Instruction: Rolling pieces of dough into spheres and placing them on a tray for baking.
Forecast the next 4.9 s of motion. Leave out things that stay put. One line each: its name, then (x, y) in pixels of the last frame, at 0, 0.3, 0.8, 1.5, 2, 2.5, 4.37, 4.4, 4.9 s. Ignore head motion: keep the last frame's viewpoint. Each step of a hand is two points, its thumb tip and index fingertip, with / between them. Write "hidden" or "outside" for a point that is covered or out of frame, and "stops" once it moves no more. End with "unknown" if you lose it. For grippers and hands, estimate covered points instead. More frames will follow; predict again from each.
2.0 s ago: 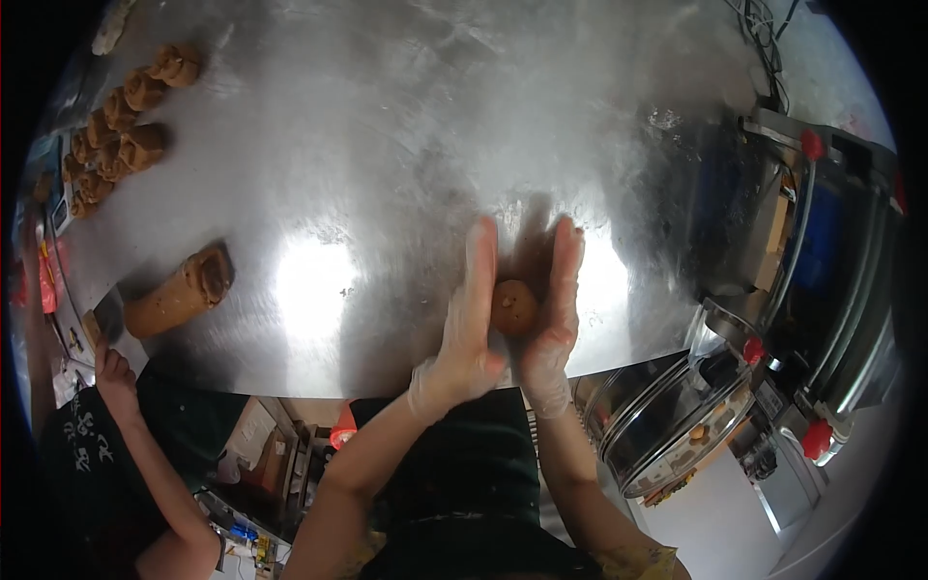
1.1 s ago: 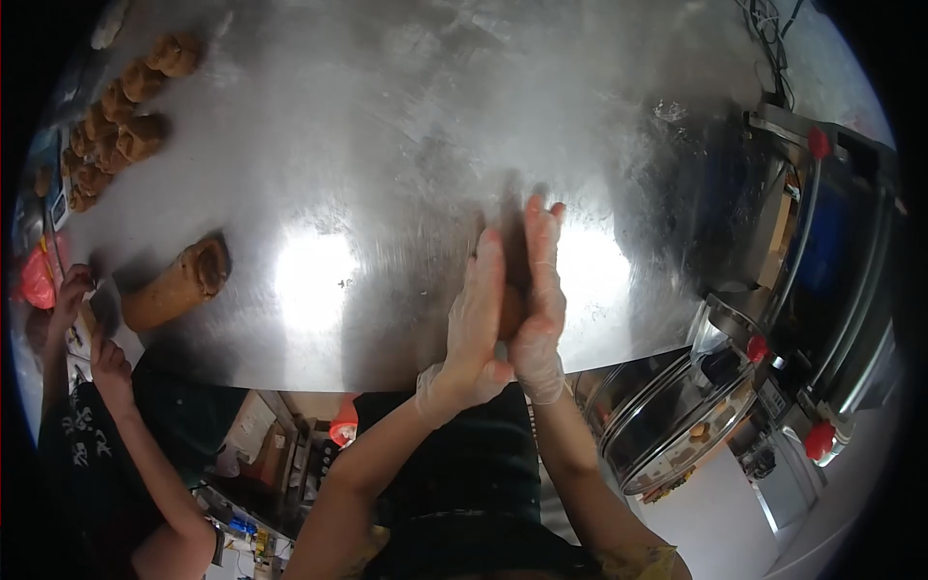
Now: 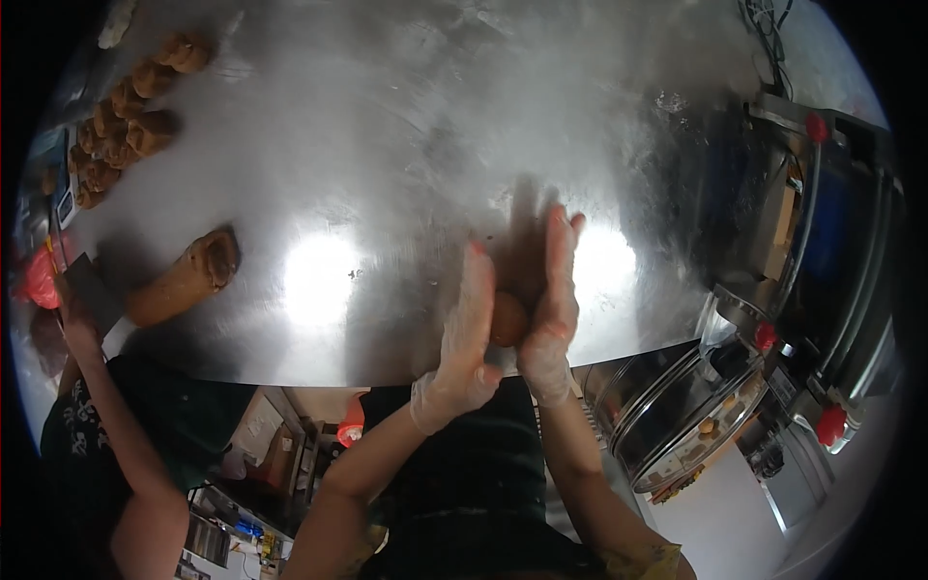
brown dough ball: (508, 319) (510, 321) (499, 316) (494, 324) (505, 328) (494, 333) (675, 451) (672, 446) hidden
left hand: (492, 367)/(478, 239) (504, 378)/(495, 251) (491, 367)/(471, 222) (490, 363)/(477, 222) (492, 383)/(474, 254) (483, 362)/(454, 245) (354, 216)/(368, 181) (351, 214)/(364, 179) (378, 245)/(380, 243)
right hand: (552, 345)/(547, 227) (544, 333)/(534, 217) (526, 357)/(530, 247) (521, 363)/(519, 250) (522, 369)/(523, 239) (538, 348)/(535, 238) (666, 450)/(682, 449) (663, 447)/(679, 446) (677, 431)/(694, 431)

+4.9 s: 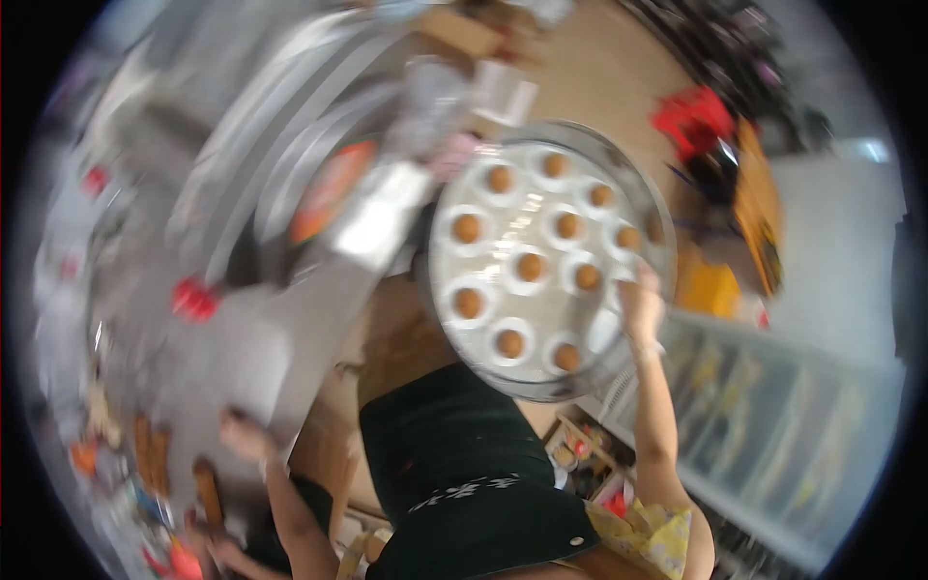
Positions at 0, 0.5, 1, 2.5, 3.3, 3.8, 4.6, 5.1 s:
brown dough ball: (142, 416) (142, 416) (142, 416) (231, 421) (237, 407) (236, 411) (234, 418) (226, 412)
left hand: (236, 418)/(239, 416) (261, 399)/(240, 391) (162, 401)/(136, 408) (258, 405)/(242, 401) (271, 388)/(263, 381) (277, 402)/(266, 387) (281, 388)/(258, 390) (272, 385)/(263, 389)
right hand: (619, 285)/(636, 263) (243, 346)/(226, 323) (246, 326)/(231, 310) (241, 369)/(237, 362) (244, 350)/(246, 343) (251, 362)/(245, 355) (227, 371)/(239, 364) (225, 356)/(245, 352)

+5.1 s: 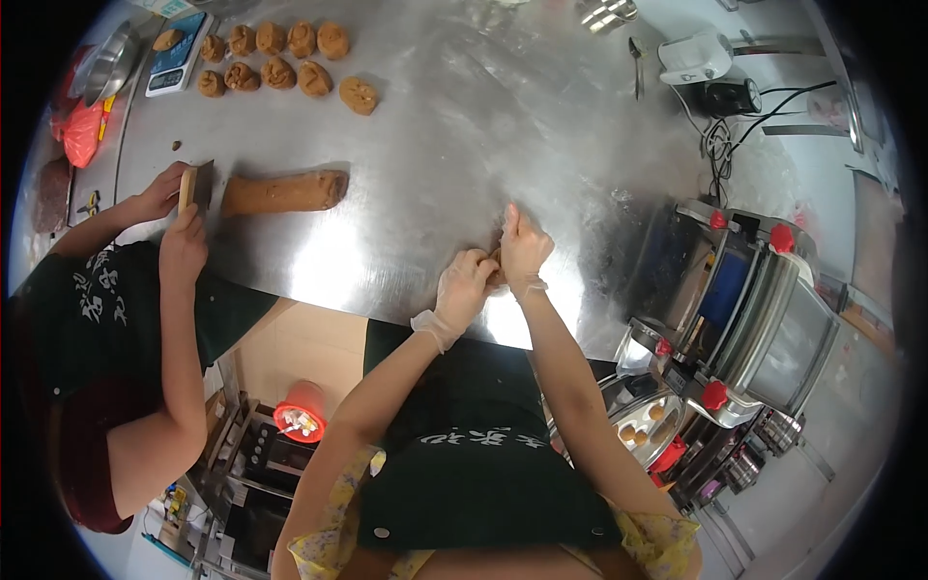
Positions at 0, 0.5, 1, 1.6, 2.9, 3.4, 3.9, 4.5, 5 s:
brown dough ball: (496, 267) (508, 269) (509, 279) (504, 284) (499, 283) (491, 279) (506, 279) (518, 279) (519, 296)
left hand: (500, 284)/(494, 275) (501, 281)/(496, 274) (505, 296)/(508, 287) (501, 308)/(508, 299) (495, 307)/(498, 285) (500, 292)/(494, 276) (507, 293)/(509, 278) (511, 289)/(516, 272) (510, 305)/(526, 283)
right hand: (509, 211)/(513, 233) (529, 228)/(526, 246) (527, 248)/(529, 259) (528, 257)/(532, 254) (532, 268)/(522, 271) (496, 230)/(504, 252) (525, 233)/(519, 251) (549, 244)/(538, 260) (549, 266)/(542, 274)

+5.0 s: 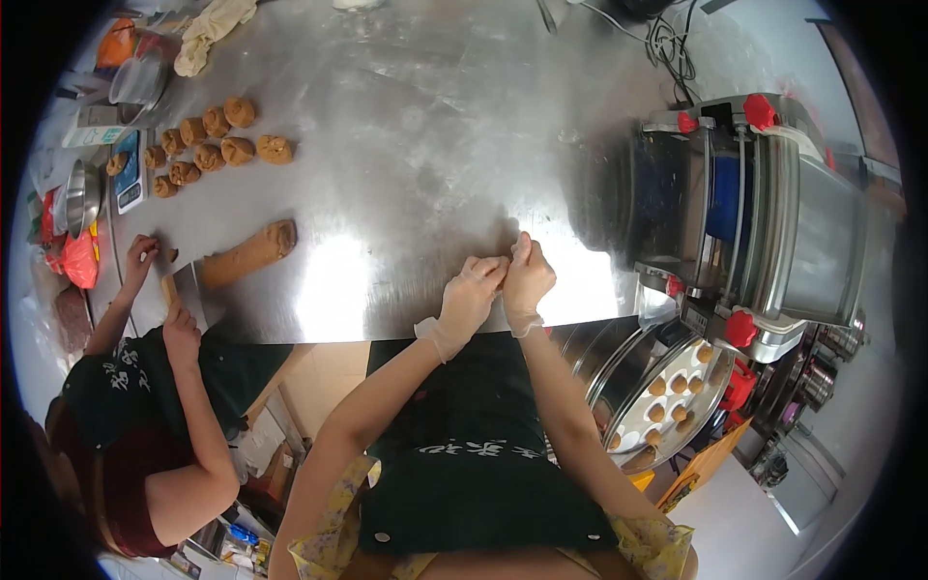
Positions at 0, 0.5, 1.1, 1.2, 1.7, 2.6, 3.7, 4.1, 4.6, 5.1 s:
brown dough ball: (503, 275) (503, 277) (485, 239) (490, 249) (488, 268) hidden (506, 295) (519, 286) (523, 277) (521, 267)
left hand: (497, 287)/(504, 260) (499, 299)/(509, 266) (479, 257)/(488, 222) (480, 269)/(491, 233) (483, 284)/(494, 250) (500, 304)/(512, 273) (527, 297)/(516, 241) (523, 279)/(519, 226) (533, 279)/(534, 212) (541, 287)/(526, 215)
right hand: (524, 235)/(522, 245) (531, 247)/(530, 255) (508, 203)/(510, 216) (507, 213)/(508, 225) (513, 228)/(513, 243) (537, 283)/(531, 281) (529, 247)/(477, 244) (544, 243)/(493, 227) (542, 225)/(488, 221) (535, 226)/(484, 227)

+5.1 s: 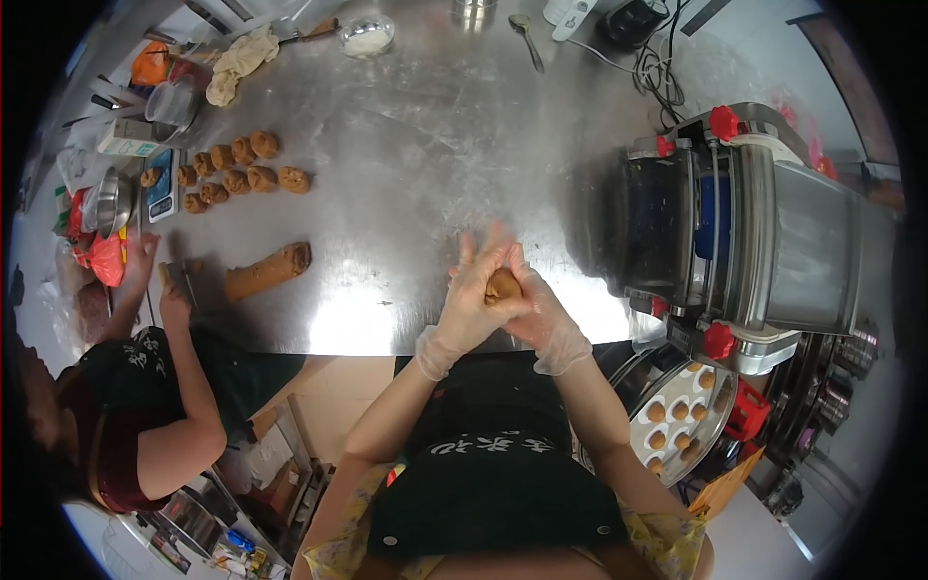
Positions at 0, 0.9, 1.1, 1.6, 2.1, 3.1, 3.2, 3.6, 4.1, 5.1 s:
brown dough ball: (503, 289) (502, 295) (493, 318) (466, 340) (469, 310) (462, 295) (460, 292) (457, 295) (455, 298) (452, 302)
left hand: (521, 307)/(507, 241) (517, 304)/(513, 246) (494, 306)/(491, 261) (475, 341)/(478, 294) (434, 310)/(420, 266) (460, 328)/(446, 274) (454, 319)/(442, 261) (448, 302)/(456, 243) (451, 323)/(443, 262) (449, 322)/(444, 259)
right hand: (513, 250)/(471, 253) (518, 255)/(469, 257) (514, 276)/(469, 260) (483, 309)/(457, 296) (474, 300)/(490, 272) (471, 314)/(487, 269) (466, 313)/(483, 266) (462, 312)/(476, 252) stops

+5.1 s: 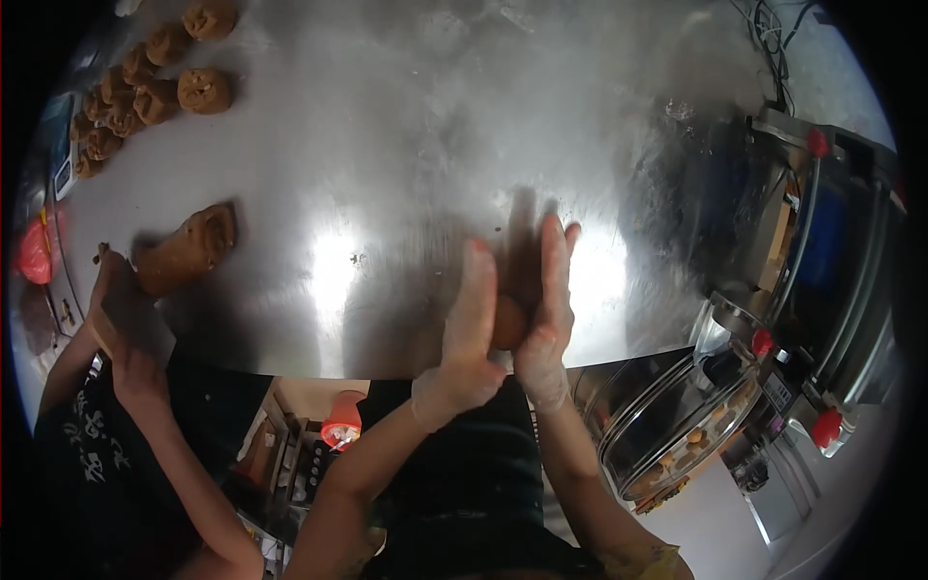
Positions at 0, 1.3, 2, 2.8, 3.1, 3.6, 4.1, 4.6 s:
brown dough ball: (506, 322) (509, 330) (504, 331) (509, 304) (557, 364) (640, 463) (634, 452) (633, 454)
left hand: (504, 366)/(489, 234) (502, 377)/(491, 265) (490, 388)/(488, 272) (446, 277)/(455, 243) (409, 243)/(418, 215) (503, 273)/(517, 233) (526, 274)/(548, 238) (528, 270)/(548, 238)
right hand: (537, 346)/(537, 231) (538, 349)/(535, 230) (548, 336)/(547, 228) (496, 322)/(504, 289) (529, 375)/(571, 347) (631, 463)/(649, 461) (621, 450)/(635, 453) (606, 441)/(622, 439)

